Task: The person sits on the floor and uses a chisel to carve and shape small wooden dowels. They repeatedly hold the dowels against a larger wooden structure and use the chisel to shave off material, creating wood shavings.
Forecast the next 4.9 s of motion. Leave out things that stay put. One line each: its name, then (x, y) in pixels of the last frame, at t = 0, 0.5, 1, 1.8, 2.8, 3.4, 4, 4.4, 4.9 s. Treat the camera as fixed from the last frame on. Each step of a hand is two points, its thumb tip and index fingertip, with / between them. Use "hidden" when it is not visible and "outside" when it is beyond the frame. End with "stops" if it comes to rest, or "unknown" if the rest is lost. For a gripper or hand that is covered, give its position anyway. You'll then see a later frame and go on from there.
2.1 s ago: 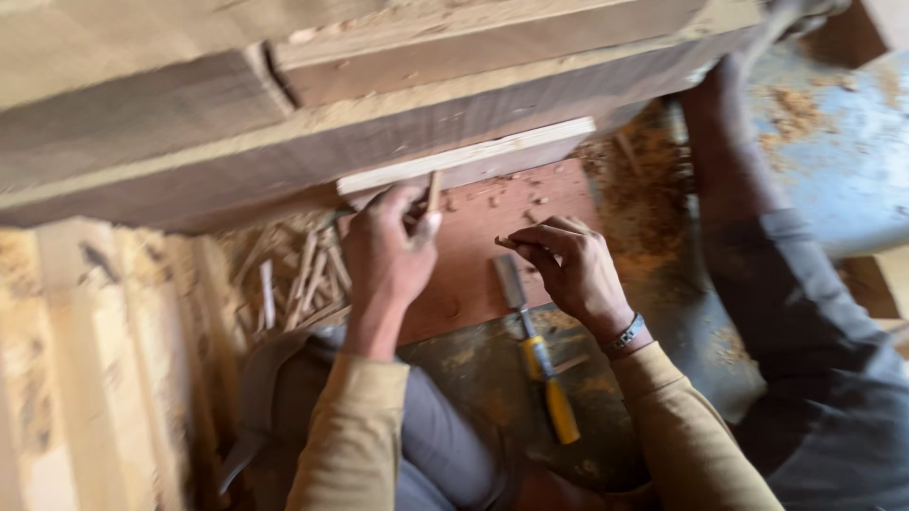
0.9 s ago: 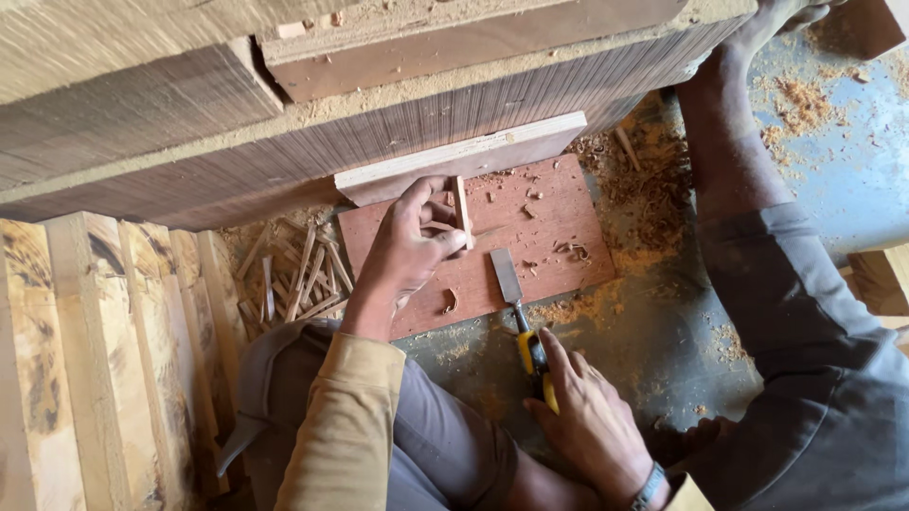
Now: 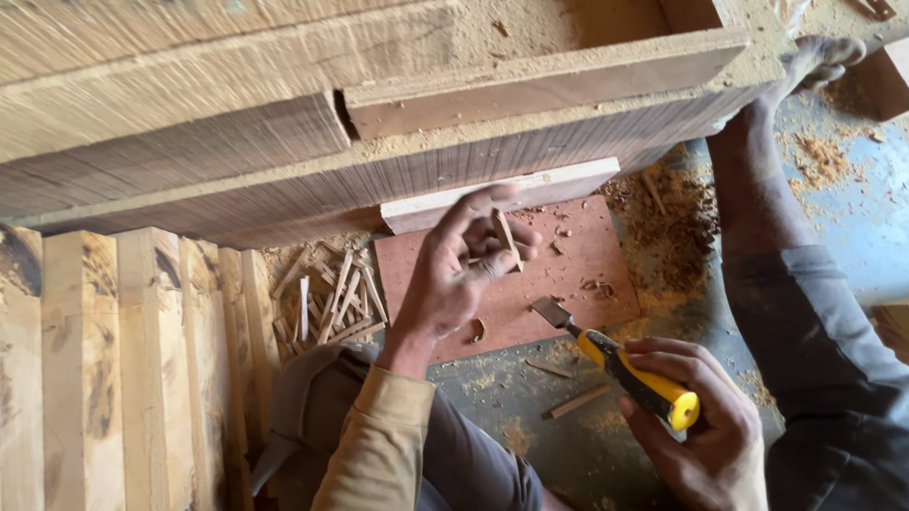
chisel with yellow and black handle: (614, 361) (601, 340) (620, 314) (627, 298) (718, 267) (797, 222) (809, 211) (797, 214) (831, 217)
thick plywood block with pale edge: (500, 194) (500, 194) (500, 194) (500, 194) (500, 194) (500, 194) (500, 194) (500, 194) (545, 208)
small wooden dowel: (508, 240) (505, 234) (508, 232) (522, 243) (531, 261) hidden hidden hidden hidden
left hand: (514, 249)/(514, 191) (509, 246)/(509, 194) (510, 233)/(517, 206) (521, 252)/(518, 204) (542, 267)/(526, 259) (577, 297)/(570, 294) (562, 290)/(559, 284) (501, 227)/(508, 234) (540, 231)/(548, 220)
right hand: (624, 402)/(635, 359) (556, 346)/(558, 322) (568, 316)/(571, 304) (574, 288)/(581, 285) (644, 272)/(652, 263) (767, 214)/(740, 240) (771, 196)/(755, 227) (758, 200)/(749, 222) (786, 201)/(777, 222)

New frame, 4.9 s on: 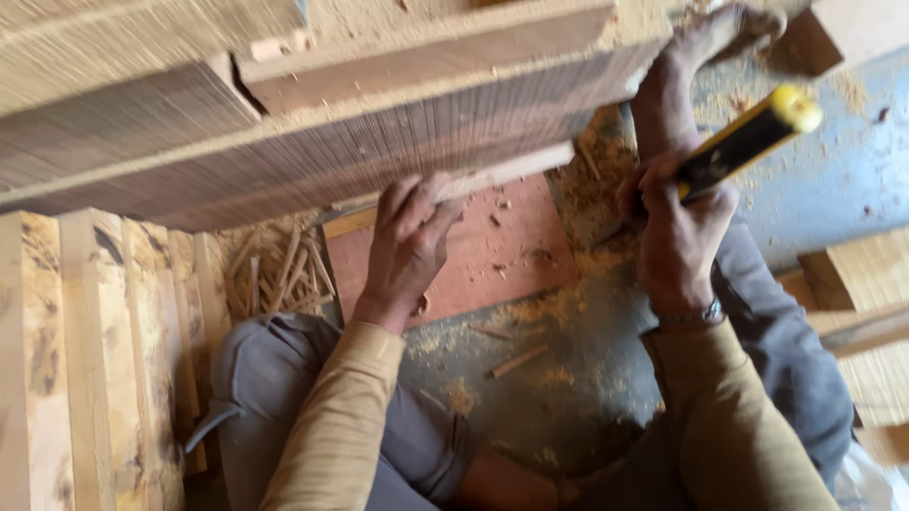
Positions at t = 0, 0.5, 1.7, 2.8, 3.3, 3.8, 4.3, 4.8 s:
chisel with yellow and black handle: (703, 170) (837, 201) (787, 210) (728, 199) (667, 205) (665, 210) stops
thick plywood block with pale edge: (454, 183) (537, 322) (503, 337) stops
small wooden dowel: hidden hidden hidden (458, 290) (455, 285) (473, 290) (489, 295) (522, 276)
small wooden dowel: (518, 361) (518, 361) hidden (512, 325) (517, 312) (505, 339) (496, 361) (496, 361)
left hand: (455, 206)/(460, 195) (534, 328)/(518, 331) (540, 397)/(545, 390) (502, 288)/(508, 278) (496, 277)/(512, 266) (522, 332)/(519, 304) (487, 315)/(498, 247) (417, 267)/(424, 254)
right hand: (654, 157)/(655, 179) (853, 162)/(790, 200) (813, 162)/(770, 205) (708, 170)/(692, 207) (638, 199)/(643, 219) (614, 215)/(622, 226) (616, 215)/(625, 228) (609, 218)/(616, 222)

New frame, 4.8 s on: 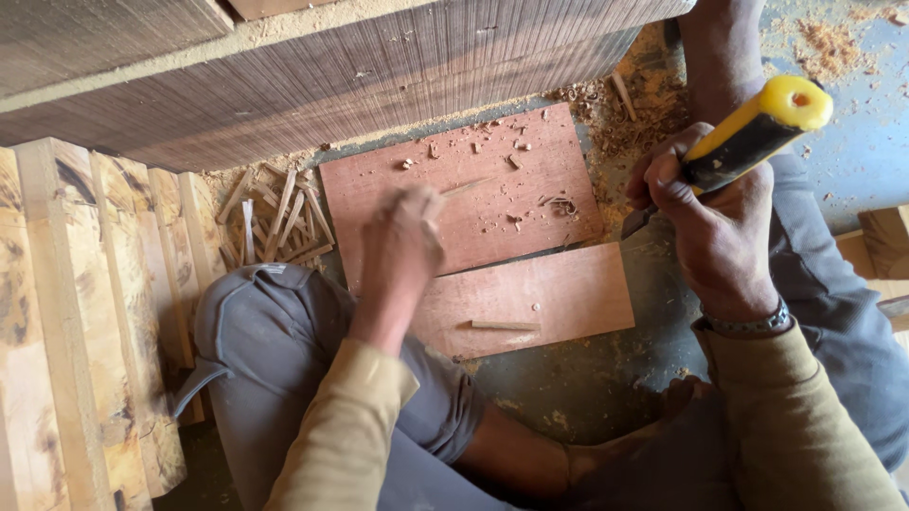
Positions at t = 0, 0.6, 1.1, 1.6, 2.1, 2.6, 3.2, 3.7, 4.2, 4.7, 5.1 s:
chisel with yellow and black handle: (720, 160) (741, 155) (777, 149) (775, 148) (826, 146) (813, 153) (817, 139) (830, 129) (756, 119) (751, 131) (748, 141)
thick plywood block with pale edge: (517, 301) (517, 301) (517, 301) (517, 301) (517, 301) (517, 301) (524, 323) (399, 125) (436, 92) (440, 93) (436, 101)
small wooden dowel: (541, 230) (588, 203) stops
left hand: (425, 219)/(433, 204) (413, 187)/(421, 172) (559, 146)/(571, 144) (451, 182)/(454, 186) (516, 358)/(533, 260) (543, 369)/(533, 341) (530, 346)/(513, 287) (403, 118)/(414, 115) (448, 94)/(446, 81) (423, 99)/(437, 82) (428, 95)/(437, 81)
right hand: (651, 164)/(659, 170) (676, 156)/(687, 170) (705, 151)/(712, 166) (709, 147)/(716, 163) (759, 133)/(753, 158) (750, 134)/(755, 147) (751, 128)/(750, 143) (767, 127)/(766, 135) (697, 122)/(696, 138) (691, 134)/(699, 138) (695, 135)/(691, 148)

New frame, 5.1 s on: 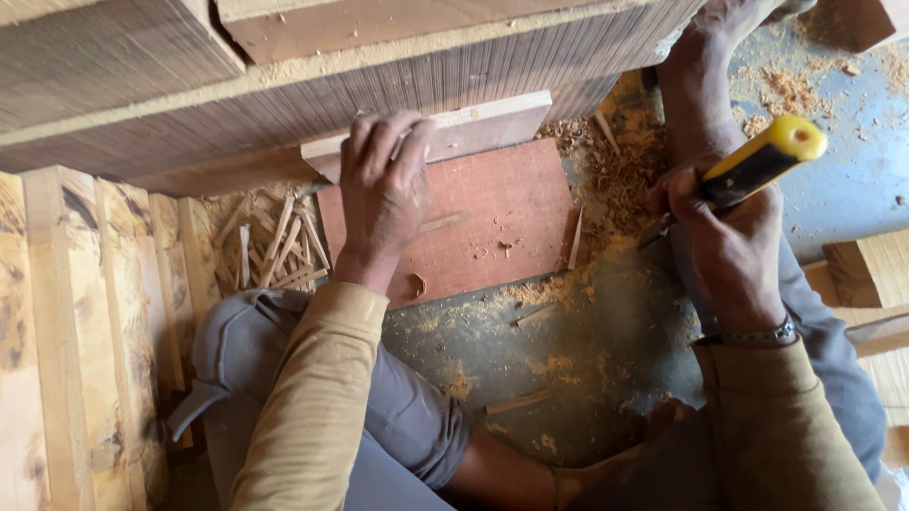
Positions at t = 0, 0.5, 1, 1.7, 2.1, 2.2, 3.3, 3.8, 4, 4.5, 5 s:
chisel with yellow and black handle: (724, 185) (748, 182) (751, 181) (758, 197) (656, 238) (640, 243) (512, 309) (506, 310) (506, 311) (508, 314) (516, 301)
small wooden dowel: (516, 403) (516, 403) (516, 403) (489, 328) (425, 174) (432, 165) (440, 165) (454, 175) (456, 178) (422, 191) (434, 189)
left hand: (422, 131)/(431, 117) (514, 388)/(527, 370) (522, 329)/(477, 285) (474, 322)/(473, 323) (416, 182)/(416, 188) (426, 178)/(421, 186) (436, 170)/(427, 150) (451, 177)/(449, 129) (441, 170)/(438, 151) (423, 202)/(416, 199) (445, 218)/(405, 194)
right hand: (676, 177)/(673, 189) (698, 158)/(687, 166) (709, 158)/(694, 176) (713, 191)/(688, 197) (594, 245)/(606, 233) (577, 259)/(592, 233) (528, 318)/(483, 290) (525, 338)/(479, 299) (523, 340)/(478, 299) (518, 336)/(484, 308) (524, 317)/(501, 283)

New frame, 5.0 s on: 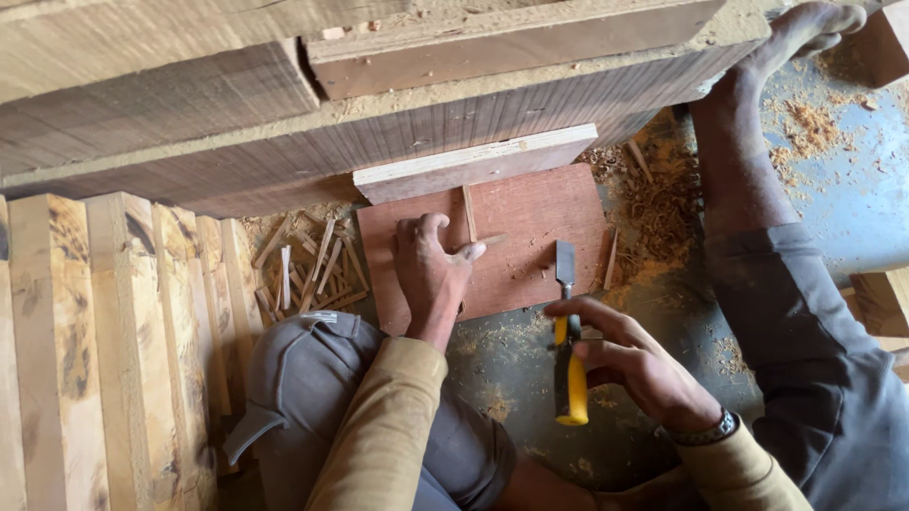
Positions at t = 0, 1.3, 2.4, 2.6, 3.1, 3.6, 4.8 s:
chisel with yellow and black handle: (568, 335) (535, 315) (491, 342) (490, 339) (484, 330) (480, 322) (474, 273)
left hand: (481, 246)/(442, 222) (485, 247)/(448, 223) (472, 248)/(416, 207) (471, 245)/(410, 207) stops
right hand: (579, 352)/(550, 315) (524, 369)/(554, 304) (496, 361)/(505, 313) (490, 352)/(503, 312) (483, 347)/(500, 306) (483, 341)/(490, 302) (479, 287)/(483, 251)

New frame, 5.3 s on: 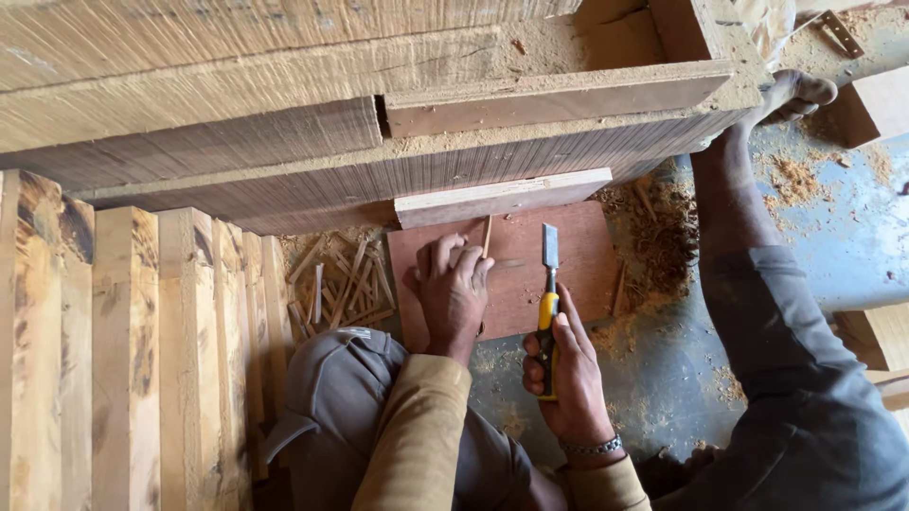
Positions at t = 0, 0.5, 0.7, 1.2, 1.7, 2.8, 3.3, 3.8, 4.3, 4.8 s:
chisel with yellow and black handle: (548, 311) (538, 346) (530, 354) (512, 350) (510, 341) (504, 315) (502, 299) (499, 304) (541, 323) (556, 347)
left hand: (491, 264)/(479, 255) (507, 273)/(478, 257) (503, 275)/(472, 246) (478, 275)/(460, 236) (491, 259)/(445, 230) (493, 252)/(436, 226) (490, 251)/(434, 227) (496, 251)/(429, 221) (501, 272)/(452, 224) (502, 273)/(475, 266)
right hand: (561, 319)/(557, 284) (552, 356)/(549, 327) (541, 363)/(541, 334) (521, 360)/(523, 331) (515, 353)/(518, 317) (511, 329)/(510, 295) (508, 319)/(508, 288) (509, 317)/(506, 284) (551, 332)/(551, 297) (569, 353)/(570, 324)

